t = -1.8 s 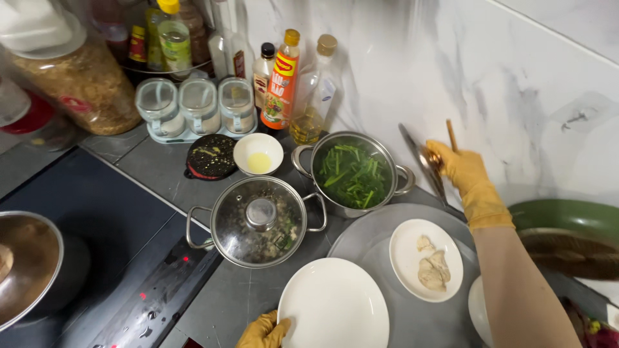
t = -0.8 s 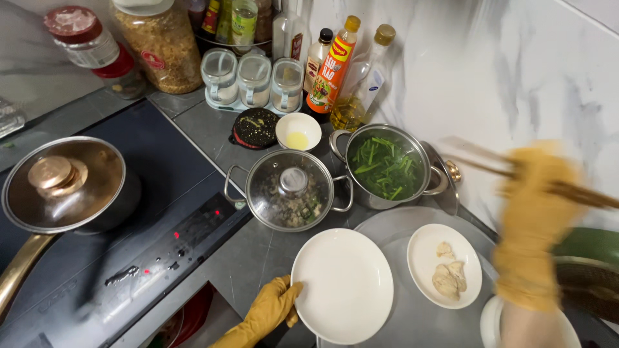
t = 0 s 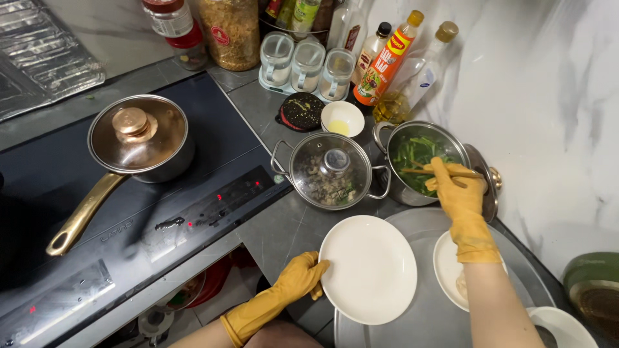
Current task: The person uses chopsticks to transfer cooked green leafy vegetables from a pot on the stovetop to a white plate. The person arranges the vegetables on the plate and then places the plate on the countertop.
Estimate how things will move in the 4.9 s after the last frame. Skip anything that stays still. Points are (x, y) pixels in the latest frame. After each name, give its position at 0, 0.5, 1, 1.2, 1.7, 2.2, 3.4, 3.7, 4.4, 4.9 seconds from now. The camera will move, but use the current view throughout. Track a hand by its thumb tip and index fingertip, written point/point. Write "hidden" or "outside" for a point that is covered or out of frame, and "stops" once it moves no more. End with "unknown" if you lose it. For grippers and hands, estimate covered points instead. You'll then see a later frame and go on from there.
pair of wooden chopsticks: (441, 173) (436, 167) (443, 180) (449, 185) (471, 196) (513, 190) (504, 202) (547, 180) (511, 196) (507, 212)
large round white plate: (368, 270) (366, 268) (367, 270) (364, 272) (360, 254) (359, 146) (368, 110) (387, 117) (411, 154) (405, 162)
clump of cooked greens with thick stems: (419, 161) (419, 161) (417, 160) (421, 159) (425, 157) (461, 128) (449, 149) (471, 103) (414, 152) (409, 162)
left hand: (327, 263)/(325, 273) (326, 262)/(327, 270) (329, 275)/(335, 273) (327, 275)/(332, 271) (310, 255)/(311, 238) (318, 151)/(317, 150) (350, 114)/(335, 117) (362, 122)/(353, 122) (374, 161)/(376, 161) (368, 170)/(369, 171)
right hand: (433, 159)/(427, 168) (442, 154)/(428, 162) (446, 170)/(452, 157) (454, 179)/(462, 168) (488, 193)/(495, 181) (528, 183)/(542, 171) (519, 193)/(530, 181) (566, 167)/(584, 151) (523, 178)/(492, 177) (513, 199)/(488, 191)

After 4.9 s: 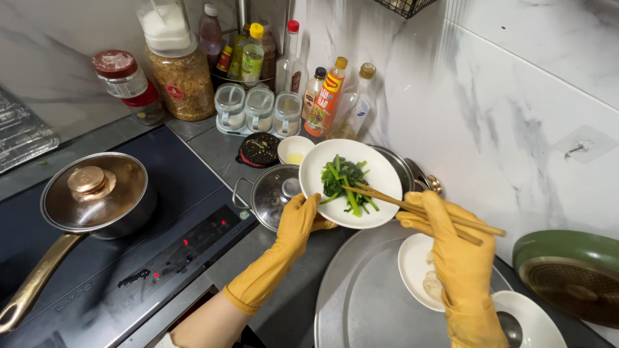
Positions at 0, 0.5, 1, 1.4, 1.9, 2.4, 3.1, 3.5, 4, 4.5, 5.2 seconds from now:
pair of wooden chopsticks: (424, 212) (420, 225) (440, 188) (426, 208) (396, 273) (386, 279) (419, 255) (417, 193) (403, 183) (404, 188) (403, 211)
large round white plate: (351, 184) (347, 183) (320, 170) (311, 170) (305, 184) (300, 190) (318, 208) (304, 202) (295, 200) (292, 196) (287, 183)
clump of cooked greens with thick stems: (345, 183) (341, 180) (317, 171) (307, 172) (302, 186) (297, 191) (314, 209) (302, 203) (293, 199) (290, 195) (287, 182)
small dark green leaf piece: hidden hidden hidden (359, 235) (359, 235) (365, 242) (349, 201) (332, 202) (324, 197) (321, 194) (316, 184)
left hand: (319, 197)/(322, 197) (313, 198)/(317, 197) (292, 186)/(291, 187) (278, 189)/(279, 190) (269, 206)/(275, 211) (264, 213)/(271, 214) (282, 226)/(287, 222) (267, 221)/(276, 217) (257, 218)/(267, 215) (252, 212)/(264, 210) (249, 197)/(259, 199)
right hand: (424, 200)/(408, 196) (418, 206)/(402, 209) (460, 179)/(451, 183) (424, 194)/(427, 195) (399, 271)/(395, 268) (385, 285)/(385, 275) (441, 264)/(432, 253) (426, 174)/(410, 187) (397, 170)/(393, 179) (386, 184)/(386, 190) (394, 199)/(397, 196)

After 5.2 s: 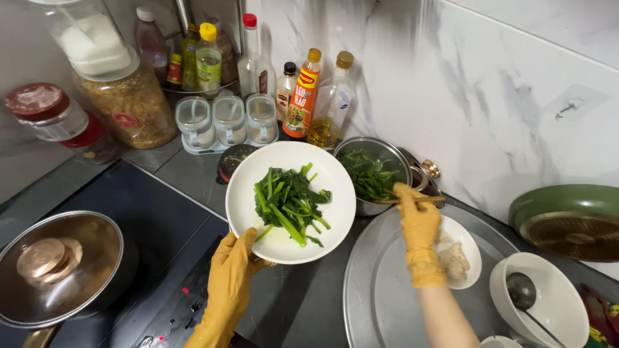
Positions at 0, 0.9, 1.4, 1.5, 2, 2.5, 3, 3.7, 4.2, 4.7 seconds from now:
pair of wooden chopsticks: (411, 200) (412, 174) (406, 194) (403, 195) (393, 203) (413, 189) (452, 174) (469, 165) (465, 171) (463, 190)
large round white plate: (290, 202) (292, 203) (293, 203) (293, 202) (284, 201) (291, 184) (300, 166) (326, 157) (334, 167) (345, 172)
clump of cooked greens with thick stems: (289, 201) (290, 202) (291, 202) (291, 201) (282, 200) (289, 184) (299, 167) (323, 160) (327, 169) (328, 175)
clump of cooked leafy greens: hidden hidden hidden hidden (367, 175) (376, 167) (403, 132) (388, 103) (355, 153) (357, 159)
small dark green leaf piece: (323, 196) (325, 198) (325, 198) (325, 198) (316, 196) (321, 181) (329, 167) (349, 160) hidden hidden
left hand: (252, 230)/(262, 226) (252, 228)/(262, 224) (254, 228)/(264, 224) (253, 228)/(262, 223) (245, 227)/(256, 223) (255, 206)/(264, 204) (269, 183)/(274, 181) (295, 172)/(297, 168) (303, 186)/(306, 186) (305, 192)/(312, 190)
right hand: (399, 190)/(401, 185) (403, 158)/(406, 172) (391, 188)/(394, 195) (388, 191)/(387, 178) (384, 203)/(376, 187) (413, 197)/(415, 192) (449, 168)/(453, 157) (470, 147)/(478, 131) (479, 153)/(459, 156) (468, 167)/(450, 167)

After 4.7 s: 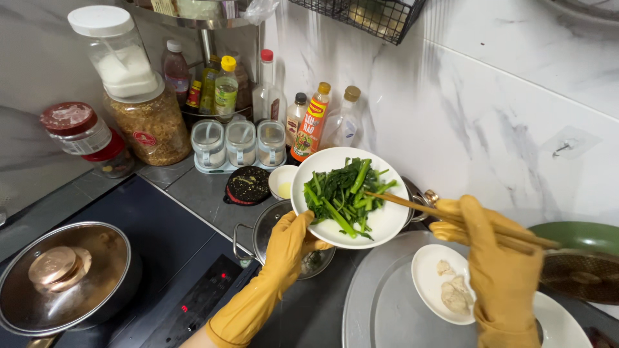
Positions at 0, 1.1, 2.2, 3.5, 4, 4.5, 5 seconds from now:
pair of wooden chopsticks: (461, 220) (454, 221) (400, 213) (438, 209) (456, 192) (459, 191) (448, 220)
large round white plate: (350, 197) (340, 205) (298, 193) (304, 192) (308, 193) (313, 194) (346, 197)
clump of cooked greens with thick stems: (334, 200) (326, 207) (285, 196) (292, 195) (297, 195) (301, 196) (333, 199)
clump of cooked leafy greens: (362, 186) (349, 196) (309, 184) (313, 183) (318, 184) (323, 184) (353, 189)
clump of cooked leafy greens: hidden hidden (372, 205) (403, 166) (422, 147) (422, 148) (373, 166)
left hand: (310, 215)/(317, 213) (305, 221)/(311, 218) (264, 216)/(271, 216) (272, 209)/(275, 209) (278, 211)/(283, 210) (283, 207)/(289, 208) (314, 210)/(317, 210)
right hand: (466, 199)/(449, 197) (455, 202)/(435, 207) (378, 210)/(379, 216) (434, 196)/(440, 199) (453, 169)/(475, 228) (452, 171)/(475, 232) (447, 205)/(433, 185)

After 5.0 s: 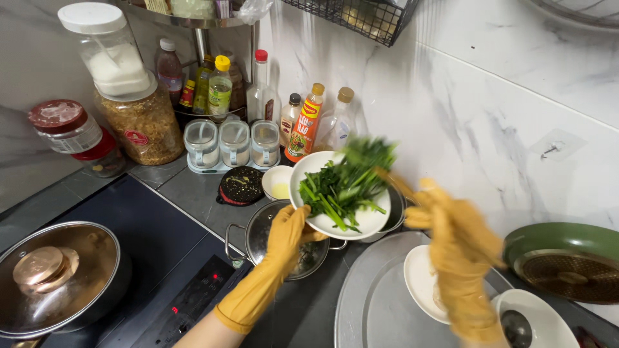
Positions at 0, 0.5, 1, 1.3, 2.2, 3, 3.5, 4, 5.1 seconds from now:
pair of wooden chopsticks: (439, 217) (460, 217) (468, 220) (460, 222) (458, 231) (469, 230) (441, 238) (403, 202) (439, 216)
large round white plate: (339, 195) (347, 199) (350, 209) (348, 210) (349, 213) (339, 216) (326, 209) (342, 219) (340, 219)
clump of cooked greens with thick stems: (327, 198) (332, 205) (334, 212) (332, 213) hidden hidden hidden hidden hidden
clump of cooked leafy greens: (367, 164) (360, 188) (362, 196) (359, 197) (354, 205) (340, 203) (327, 199) (344, 209) (341, 206)
left hand: (308, 208)/(311, 209) (310, 214)/(316, 210) (314, 223)/(318, 220) (312, 225)/(317, 224) (311, 233)/(316, 228) (301, 233)/(307, 226) (291, 228)/(295, 221) (304, 236)/(309, 228) (302, 235)/(309, 231)
right hand: (439, 203)/(425, 183) (472, 200)/(454, 201) (468, 202)/(452, 204) (454, 204)/(439, 205) (456, 205)/(440, 215) (455, 213)/(446, 216) (435, 251)/(433, 235) (398, 209)/(395, 200) (425, 230)/(441, 222)

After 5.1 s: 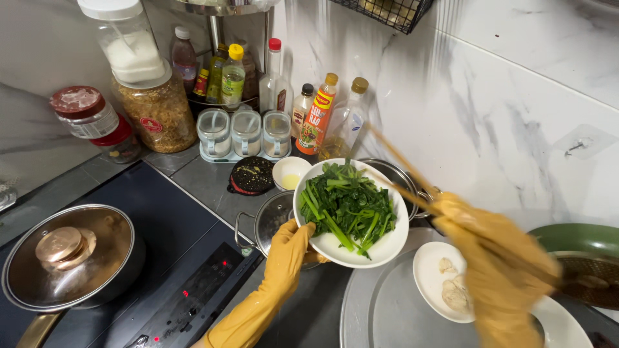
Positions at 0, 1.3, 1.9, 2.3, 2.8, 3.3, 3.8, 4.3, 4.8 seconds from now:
pair of wooden chopsticks: (455, 213) (399, 190) (406, 217) (410, 241) (429, 224) (448, 208) (443, 207) (462, 197) (409, 247)
large round white plate: (351, 213) (301, 191) (308, 195) (319, 198) (333, 196) (336, 193) (333, 190) (339, 191) (356, 190)
clump of cooked leafy greens: (352, 200) (305, 180) (311, 184) (323, 188) (338, 187) (339, 183) (336, 180) (341, 181) (347, 179)
small clump of cooked greens: hidden (376, 205) (380, 204) (390, 201) (413, 192) (420, 167) (411, 166) (423, 139) (370, 190)
left hand: (312, 228)/(319, 223) (264, 213)/(271, 209) (272, 215)/(278, 210) (282, 216)/(289, 213) (297, 211)/(299, 213) (302, 205)/(303, 205) (302, 201)/(303, 203) (308, 200)/(310, 200) (322, 201)/(325, 204)
right hand: (439, 226)/(456, 219) (390, 182)/(382, 191) (391, 212)/(388, 208) (398, 237)/(398, 220) (423, 231)/(428, 212) (443, 205)/(447, 195) (441, 203)/(451, 195) (444, 199)/(450, 195) (429, 258)/(413, 237)

